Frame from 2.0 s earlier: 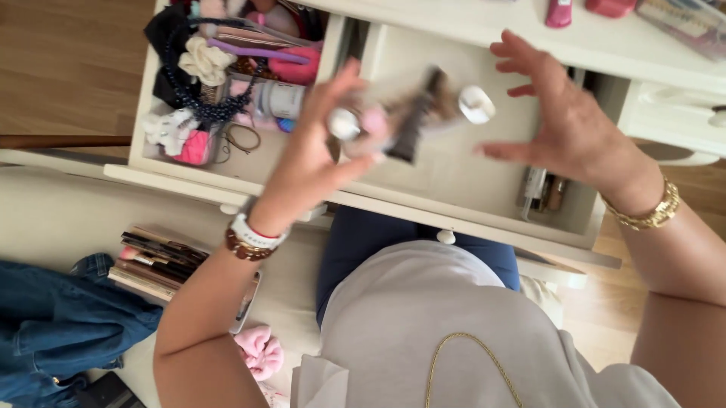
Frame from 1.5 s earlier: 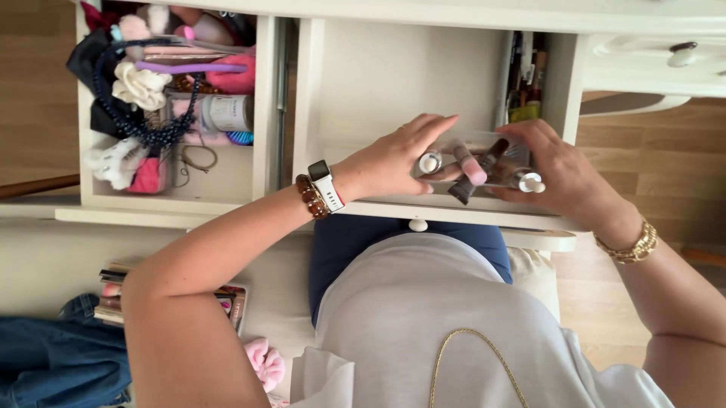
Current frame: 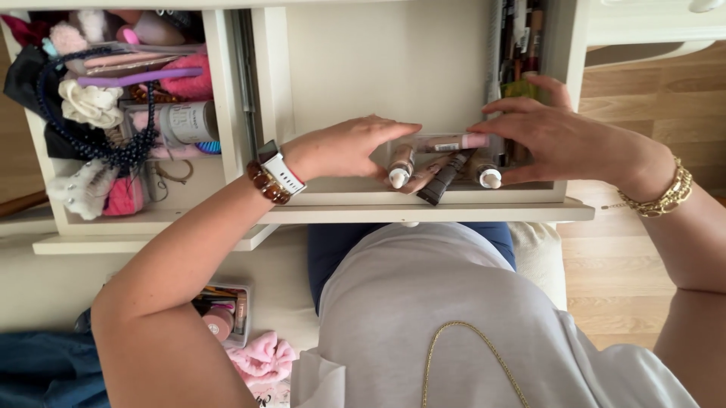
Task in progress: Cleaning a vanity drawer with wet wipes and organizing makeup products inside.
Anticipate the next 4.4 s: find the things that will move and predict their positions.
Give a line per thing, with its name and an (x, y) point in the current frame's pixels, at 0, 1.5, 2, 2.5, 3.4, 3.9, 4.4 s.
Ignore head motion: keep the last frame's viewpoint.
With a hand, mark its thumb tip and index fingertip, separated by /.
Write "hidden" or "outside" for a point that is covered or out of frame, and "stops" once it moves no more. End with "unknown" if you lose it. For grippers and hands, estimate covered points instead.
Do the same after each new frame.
clear bin of foundation bottles and tubes: (445, 162) (453, 170) (451, 172) (455, 172) (462, 176) stops
left hand: (394, 185)/(419, 126) (398, 186)/(411, 146) (399, 196)/(404, 150) (382, 156)/(401, 150) (378, 144)/(403, 141) (375, 149)/(402, 142) (388, 160)/(407, 136)
right hand: (498, 183)/(474, 132) (444, 151)/(442, 148) (451, 153)/(438, 144) (456, 150)/(443, 139) (465, 153)/(448, 138) (464, 164)/(441, 150) (460, 156)/(448, 144)

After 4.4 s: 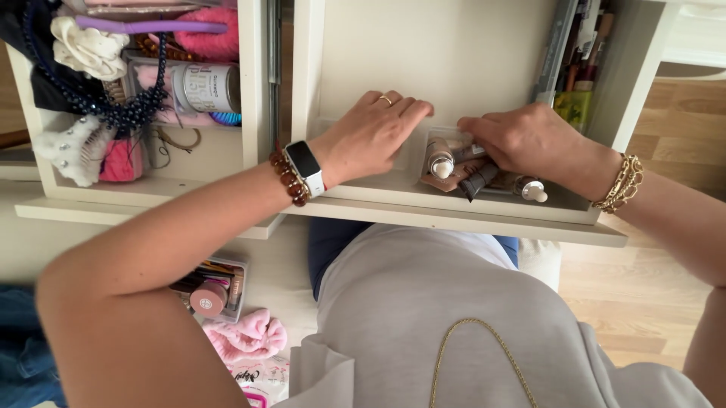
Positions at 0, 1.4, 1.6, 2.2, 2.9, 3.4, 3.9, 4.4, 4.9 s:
clear bin of foundation bottles and tubes: (476, 162) (497, 147) (494, 148) (491, 150) (480, 160) (483, 159) (480, 162) stops
left hand: (398, 139)/(422, 113) (421, 187)/(449, 118) (418, 185)/(447, 119) (421, 189)/(442, 123) (422, 189)/(442, 129) (397, 164)/(441, 124) (399, 121)/(423, 111) (367, 119)/(397, 117) (381, 131)/(399, 130)
right hand: (479, 137)/(466, 123) (528, 184)/(521, 122) (531, 187)/(514, 131) (533, 187)/(513, 126) (545, 172)/(510, 135) (542, 141)/(545, 137) (536, 145)/(535, 144) (526, 137)/(504, 117) (449, 137)/(432, 124)

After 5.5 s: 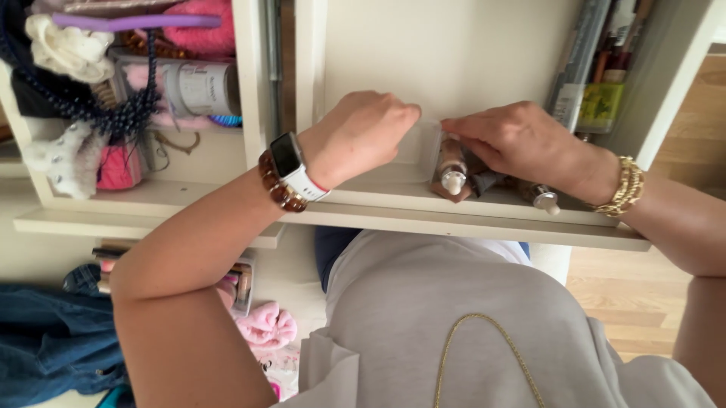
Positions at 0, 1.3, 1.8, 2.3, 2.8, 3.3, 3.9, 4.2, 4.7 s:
clear bin of foundation bottles and tubes: (495, 164) (506, 152) (506, 152) (506, 152) (506, 152) (497, 151) (493, 155) (495, 153) (495, 141)
empty clear plastic bin: (378, 152) (392, 144) (392, 144) (392, 144) (392, 144) (379, 141) (371, 140) (368, 140) (371, 133)
long clear tray of makeup pencils: (592, 91) (592, 91) (615, 68) stops
left hand: (388, 134)/(396, 128) (410, 129)/(436, 113) (400, 133)/(431, 109) (407, 114)/(449, 90) (417, 106)/(439, 106) (422, 102)/(443, 95) (398, 92)/(415, 96) (402, 99)/(416, 102) (397, 92)/(407, 98)
right hand: (465, 141)/(446, 126) (602, 123)/(631, 58) (592, 120)/(634, 56) (591, 116)/(627, 51) (578, 96)/(588, 61) (524, 129)/(511, 109) (520, 134)/(502, 116) (518, 131)/(502, 112) (519, 112)/(502, 96)

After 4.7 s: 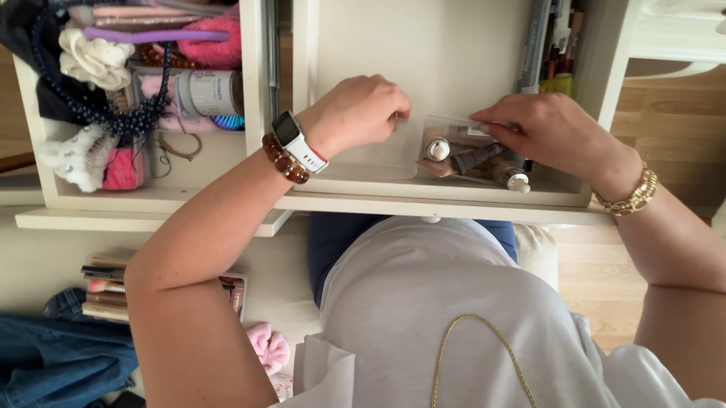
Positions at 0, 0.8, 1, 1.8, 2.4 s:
clear bin of foundation bottles and tubes: (471, 151) (472, 145) (473, 143) (480, 112) (476, 94)
empty clear plastic bin: (363, 144) (364, 142) (364, 140) (348, 124) (341, 119)
long clear tray of makeup pencils: (549, 77) (549, 77) (549, 77) (549, 77) (564, 54)
left hand: (388, 116)/(397, 122) (382, 115)/(388, 120) (378, 113)/(382, 116) (367, 107)/(360, 113) (482, 58)/(479, 59)
right hand: (492, 130)/(477, 117) (477, 117)/(474, 112) (482, 117)/(475, 110) (484, 77)/(475, 71) (510, 148)/(527, 156)

